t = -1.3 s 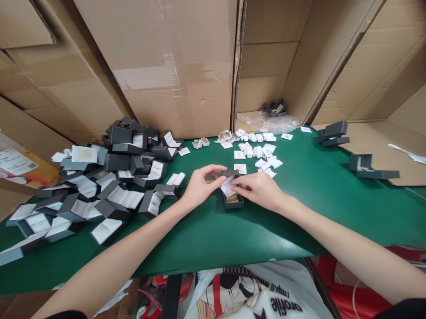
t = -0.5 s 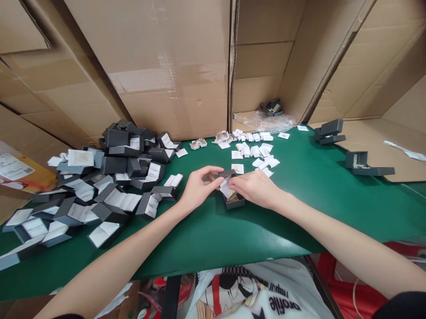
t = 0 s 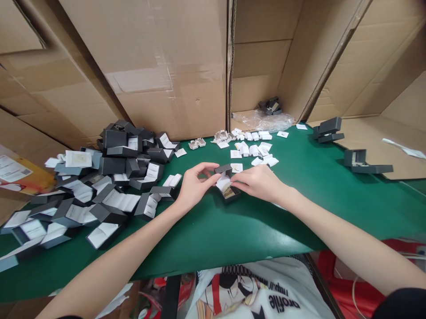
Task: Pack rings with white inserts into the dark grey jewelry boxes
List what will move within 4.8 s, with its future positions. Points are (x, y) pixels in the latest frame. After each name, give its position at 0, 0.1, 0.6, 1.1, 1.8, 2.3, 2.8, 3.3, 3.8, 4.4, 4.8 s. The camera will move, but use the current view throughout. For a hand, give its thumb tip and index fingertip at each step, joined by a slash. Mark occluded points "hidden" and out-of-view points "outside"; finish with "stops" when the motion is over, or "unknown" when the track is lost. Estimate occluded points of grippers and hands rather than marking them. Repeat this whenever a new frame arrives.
white hinge liner: (224, 183) (223, 183) (224, 184) (223, 182) (224, 187) (224, 187) (225, 187) (225, 179) (233, 170) (226, 183) (225, 185)
right hand: (234, 182)/(235, 182) (233, 182)/(235, 183) (240, 179)/(234, 181) (234, 180)/(237, 183) (233, 187)/(238, 192) (231, 189)/(237, 196) (229, 186)/(232, 185) (231, 176)/(229, 177) (235, 170)/(238, 162) (228, 181)/(225, 181) (230, 183)/(223, 182)

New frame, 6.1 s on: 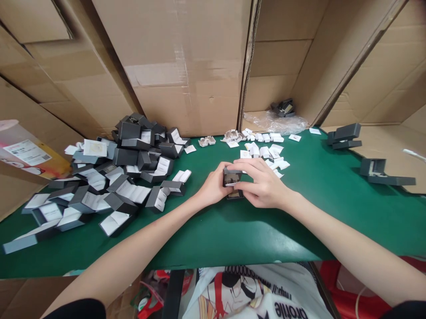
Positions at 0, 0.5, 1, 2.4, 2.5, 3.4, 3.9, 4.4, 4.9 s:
dark grey jewelry box: (233, 182) (232, 183) (233, 182) (233, 180) (233, 179) (233, 181) (229, 179) (226, 175) (226, 175)
white hinge liner: (232, 183) (232, 184) (233, 183) (230, 181) (230, 180) (232, 180) (229, 178) (226, 175) (226, 176)
left hand: (235, 187)/(235, 171) (233, 186)/(235, 171) (234, 186)/(235, 171) (236, 189)/(235, 176) (237, 190)/(236, 176) (231, 183)/(232, 174) (227, 181)/(229, 170) (225, 177)/(226, 164) (224, 170)/(225, 164)
right hand: (246, 184)/(238, 190) (241, 183)/(238, 190) (242, 183)/(241, 192) (238, 181)/(231, 179) (238, 181)/(230, 179) (248, 170)/(241, 171) (248, 168)/(246, 164) (252, 165)/(243, 163) (254, 158)/(250, 160)

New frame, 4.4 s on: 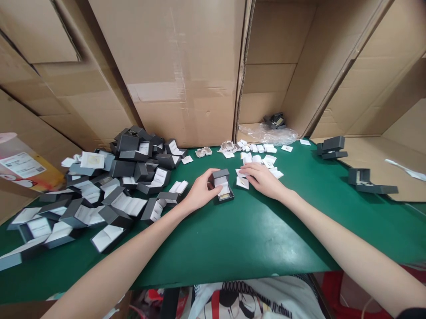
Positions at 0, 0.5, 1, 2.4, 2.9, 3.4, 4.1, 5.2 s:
dark grey jewelry box: (223, 185) (223, 185) (223, 185) (231, 191) (231, 194) (231, 198) (224, 195) (224, 190)
white hinge liner: (223, 186) (223, 186) (222, 187) (231, 195) (230, 196) (231, 200) (224, 197) (224, 190)
white square lid insert: (241, 173) (243, 170) (241, 169) (229, 185) (230, 186) (230, 191) (224, 185) hidden
left hand: (222, 187)/(223, 174) (221, 181)/(222, 174) (219, 179)/(222, 169) (225, 178)/(229, 174) (226, 180)/(232, 175) (226, 188)/(229, 184) (222, 185)/(224, 181) (221, 183)/(221, 175)
right hand: (248, 175)/(240, 173) (250, 169)/(245, 171) (247, 171)/(245, 165) (233, 184)/(225, 182) (231, 183)/(231, 174) (228, 185)/(233, 183) (229, 190)/(226, 180) (247, 177)/(246, 170)

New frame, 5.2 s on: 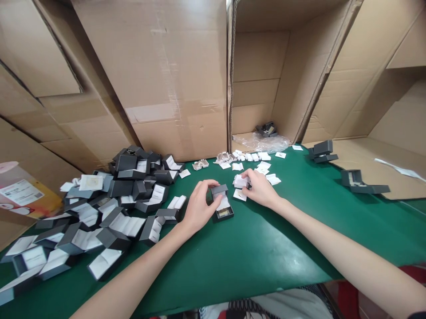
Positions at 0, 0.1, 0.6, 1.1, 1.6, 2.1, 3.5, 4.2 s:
white ring cushion insert: (240, 182) (239, 182) (236, 180) (233, 208) (233, 210) (232, 208) (225, 210) (230, 207)
left hand: (219, 195)/(219, 187) (221, 196)/(220, 187) (206, 184)/(209, 181) (220, 207)/(218, 188) (221, 210)/(220, 189) (220, 209)/(221, 189) (220, 211)/(222, 197) (221, 210)/(221, 197)
right hand: (245, 187)/(244, 180) (243, 187)/(243, 181) (243, 189)/(241, 181) (241, 211)/(235, 211) (239, 215)/(231, 210) (237, 214)/(229, 207) (229, 217)/(223, 214) (239, 194)/(238, 198)

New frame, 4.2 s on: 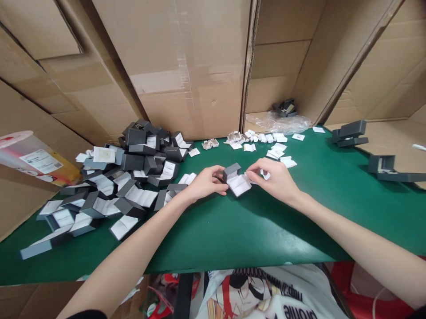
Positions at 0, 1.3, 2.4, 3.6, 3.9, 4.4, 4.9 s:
white ring cushion insert: (240, 185) (243, 188) (243, 189) (245, 193) (246, 193) (244, 185) (243, 185)
left hand: (231, 188)/(231, 175) (236, 191)/(238, 180) (241, 188)/(240, 168) (243, 187)/(243, 171) (244, 187)/(243, 170) (245, 192)/(236, 177) (245, 192)/(238, 177)
right hand: (251, 173)/(249, 177) (243, 178)/(254, 185) (244, 182)/(241, 182) (240, 182)/(242, 184) (243, 182)/(242, 183) (247, 179)/(245, 182) (247, 178)/(244, 183)

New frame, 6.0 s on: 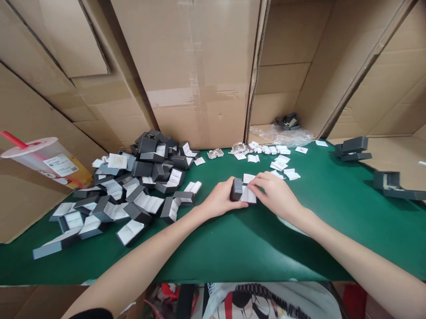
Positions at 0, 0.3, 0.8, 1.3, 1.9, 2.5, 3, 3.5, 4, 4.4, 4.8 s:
dark grey jewelry box: (242, 191) (241, 191) (242, 192) (240, 191) (240, 181) stops
white ring cushion insert: (249, 195) (249, 196) (249, 196) (248, 196) (239, 188) (240, 190) (242, 188) stops
left hand: (250, 207)/(242, 189) (250, 206)/(241, 191) (251, 207)/(243, 192) (248, 205)/(243, 189) (233, 187)/(231, 171) (241, 194)/(241, 193) (241, 195)/(241, 197) (241, 191)/(240, 194) (241, 191)/(242, 192) (242, 192)/(242, 183) (243, 192)/(244, 181)
right hand: (251, 185)/(250, 192) (251, 186)/(250, 192) (251, 187)/(250, 192) (249, 189)/(249, 190) (248, 193)/(247, 195) (248, 195)/(245, 199) (250, 184)/(245, 184) (246, 184)/(244, 181) (249, 180)/(246, 182) (248, 183)/(247, 189) (248, 181)/(246, 189)

